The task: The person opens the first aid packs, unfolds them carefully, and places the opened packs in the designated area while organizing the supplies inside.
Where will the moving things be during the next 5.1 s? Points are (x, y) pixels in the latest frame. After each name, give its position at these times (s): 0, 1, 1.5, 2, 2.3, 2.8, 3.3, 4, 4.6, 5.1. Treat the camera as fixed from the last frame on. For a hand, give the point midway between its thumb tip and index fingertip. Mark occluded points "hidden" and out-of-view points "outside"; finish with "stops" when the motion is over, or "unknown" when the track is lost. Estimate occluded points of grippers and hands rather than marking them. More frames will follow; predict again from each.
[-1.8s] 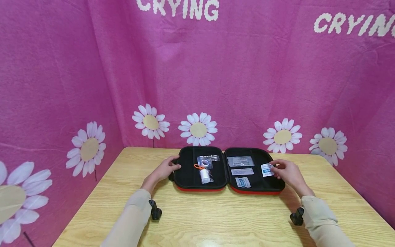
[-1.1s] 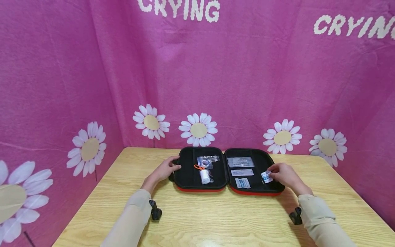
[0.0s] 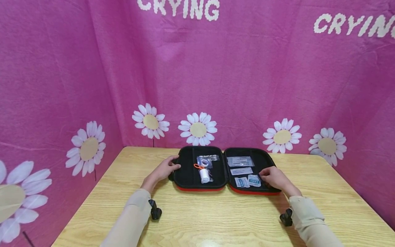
left hand: (183, 158) (183, 158) (183, 158) (183, 158) (183, 158) (183, 159) (184, 157) (202, 159) (208, 173) (206, 171)
right hand: (260, 175) (258, 168) (251, 161) (232, 162) (225, 165) stops

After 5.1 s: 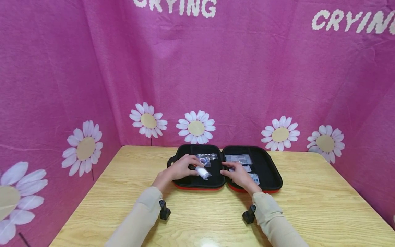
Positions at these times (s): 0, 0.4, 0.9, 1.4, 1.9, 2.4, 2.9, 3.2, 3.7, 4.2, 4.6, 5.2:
wrapped white gauze roll: (203, 173) (195, 169) (183, 168) (184, 172) (189, 176) (195, 178) (198, 178) (197, 178) (202, 178) stops
left hand: (204, 169) (197, 166) (186, 165) (186, 168) (192, 174) (196, 174) (196, 174) (192, 175) (196, 175) (196, 176) (196, 176) (197, 166)

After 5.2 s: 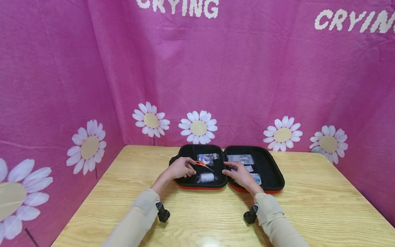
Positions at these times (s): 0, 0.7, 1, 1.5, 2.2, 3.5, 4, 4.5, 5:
tape roll in clear wrapper: (206, 160) (206, 160) (206, 160) (206, 158) (204, 158) (188, 167) (186, 170) (191, 171) (201, 171)
left hand: (199, 166) (200, 156) (203, 155) (206, 156) (206, 154) (187, 163) (186, 167) (191, 170) (198, 170)

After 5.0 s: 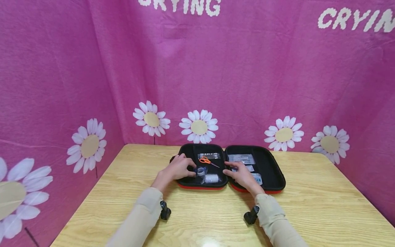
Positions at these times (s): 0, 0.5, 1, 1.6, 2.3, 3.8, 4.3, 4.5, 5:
small orange-handled scissors: (207, 162) (207, 162) (207, 162) (207, 162) (207, 162) (212, 159) (213, 161) (211, 159) (203, 154)
left hand: (199, 170) (200, 168) (201, 170) (202, 168) (203, 154) (210, 156) (210, 158) (209, 158) (201, 154)

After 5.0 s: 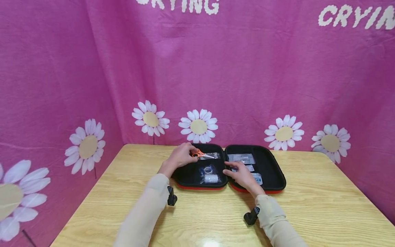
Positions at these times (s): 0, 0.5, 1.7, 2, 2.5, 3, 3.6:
small orange-handled scissors: (202, 154) (188, 157) (194, 161) (199, 162) (199, 163) (205, 163) (206, 164)
left hand: (201, 154) (187, 157) (193, 161) (198, 161) (194, 161) (199, 162) (194, 160)

